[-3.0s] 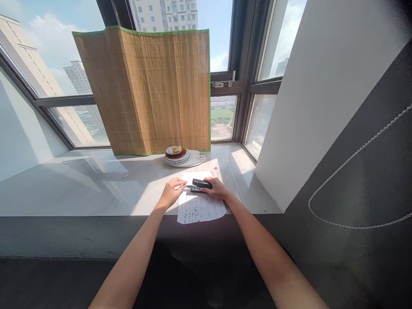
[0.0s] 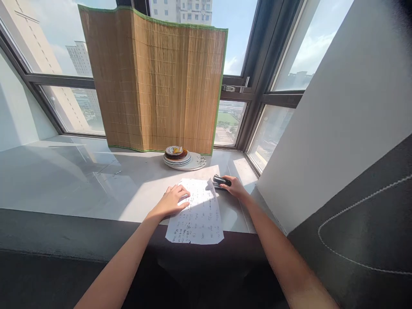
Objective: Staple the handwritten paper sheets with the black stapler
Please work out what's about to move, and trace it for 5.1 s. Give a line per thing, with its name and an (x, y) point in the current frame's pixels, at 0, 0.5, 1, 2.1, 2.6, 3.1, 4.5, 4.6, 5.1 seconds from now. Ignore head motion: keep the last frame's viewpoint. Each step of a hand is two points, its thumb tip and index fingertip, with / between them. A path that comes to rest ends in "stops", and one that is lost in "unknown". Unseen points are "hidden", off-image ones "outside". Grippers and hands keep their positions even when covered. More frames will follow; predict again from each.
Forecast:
black stapler: (221, 182) (219, 168) (211, 159) (204, 159) (202, 161) (200, 162) (208, 161) (210, 161) (214, 157)
handwritten paper sheets: (196, 209) (195, 209) (200, 211) (201, 209) (201, 208) (200, 207) (198, 202) stops
left hand: (190, 202)/(193, 199) (209, 197)/(214, 190) (210, 193)/(216, 184) (205, 197)/(212, 189) (205, 197)/(213, 189) (205, 196)/(213, 189) (204, 196)/(211, 188) (203, 195)/(211, 185) (200, 187)/(204, 182)
right hand: (221, 185)/(220, 181) (224, 181)/(222, 179) (219, 179)/(213, 172) (216, 178)/(209, 172) (215, 179)/(207, 172) (215, 179)/(207, 172) (222, 177)/(215, 171) (222, 178)/(217, 170) (224, 174)/(225, 173)

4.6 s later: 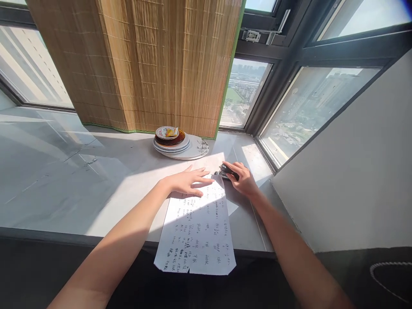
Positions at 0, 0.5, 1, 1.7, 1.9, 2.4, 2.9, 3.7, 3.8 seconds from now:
black stapler: (229, 173) (236, 166) (220, 183) (194, 193) stops
handwritten paper sheets: (196, 220) (197, 216) (188, 216) stops
left hand: (204, 197)/(214, 182) (199, 185)/(205, 177) (183, 158)/(186, 160) (168, 152)/(172, 153) (145, 155)/(149, 152) (130, 163)/(133, 160) (125, 166)/(127, 162) (172, 194)/(179, 187) (172, 193)/(180, 186)
right hand: (229, 172)/(222, 162) (232, 169)/(234, 167) (218, 187)/(218, 183) (202, 172)/(202, 163) (180, 173)/(179, 167) (152, 172)/(152, 164) (171, 175)/(169, 161) unknown

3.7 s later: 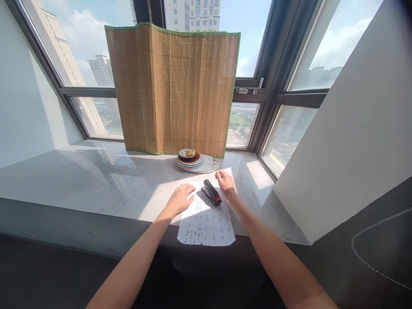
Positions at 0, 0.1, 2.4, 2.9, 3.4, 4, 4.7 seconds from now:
left hand: (193, 195)/(198, 191) (193, 195)/(198, 190) (185, 197)/(194, 190) (190, 196)/(194, 189) (192, 198)/(197, 191) (192, 198)/(197, 193) (196, 202)/(192, 185)

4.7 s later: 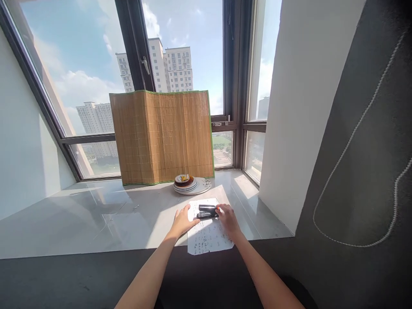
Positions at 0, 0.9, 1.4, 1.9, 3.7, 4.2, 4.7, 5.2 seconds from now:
black stapler: (207, 211) (204, 210) (193, 215) (206, 213) stops
left hand: (198, 221)/(192, 206) (184, 205)/(186, 200) (179, 210)/(183, 203) (181, 206)/(178, 213) (189, 210)/(184, 217) (185, 209)/(180, 217) (181, 206)/(181, 206) (180, 211)/(184, 211)
right hand: (217, 210)/(215, 209) (208, 213)/(207, 208) (197, 219)/(193, 221) (209, 215)/(210, 211) (221, 195)/(219, 195) (226, 201)/(224, 202) (226, 208)/(224, 210) (206, 210)/(205, 207)

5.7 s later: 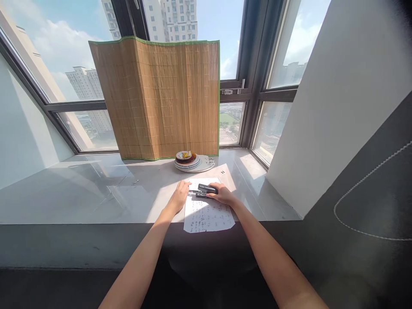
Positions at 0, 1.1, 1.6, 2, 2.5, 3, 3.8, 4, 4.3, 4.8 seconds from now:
black stapler: (206, 191) (207, 191) (209, 190) (205, 198) (209, 192) (226, 179) (224, 179) (221, 182) stops
left hand: (188, 188)/(193, 187) (193, 192)/(194, 192) (190, 194)/(193, 193) (195, 200)/(198, 193) (196, 196)/(200, 192) (193, 195)/(197, 192) (193, 195)/(198, 193) (193, 195)/(197, 193) (193, 194)/(195, 192) (190, 193)/(193, 191)
right hand: (207, 194)/(206, 191) (207, 194)/(206, 190) (209, 192)/(209, 189) (206, 203)/(205, 199) (208, 193)/(207, 188) (227, 180)/(226, 176) (228, 181)/(222, 176) (227, 183)/(219, 178) stops

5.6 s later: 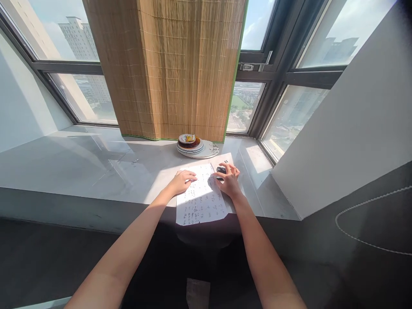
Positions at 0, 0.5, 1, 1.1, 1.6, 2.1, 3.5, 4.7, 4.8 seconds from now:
handwritten paper sheets: (200, 194) (201, 195) (199, 200) (201, 202) (203, 205) (203, 206) (203, 205) (215, 199) (215, 199)
left hand: (190, 181)/(197, 182) (190, 181)/(197, 183) (192, 185)/(201, 187) (194, 186)/(202, 188) (194, 190)/(204, 187) (194, 190)/(204, 187) (194, 190)/(203, 187) (147, 175)/(148, 173) (145, 176)/(146, 173)
right hand: (218, 179)/(213, 176) (217, 179)/(214, 176) (220, 177)/(216, 167) (220, 176)/(213, 168) (219, 173)/(210, 167) (217, 173)/(208, 167) (227, 172)/(228, 167) (233, 165)/(230, 163) (226, 163)/(225, 162)

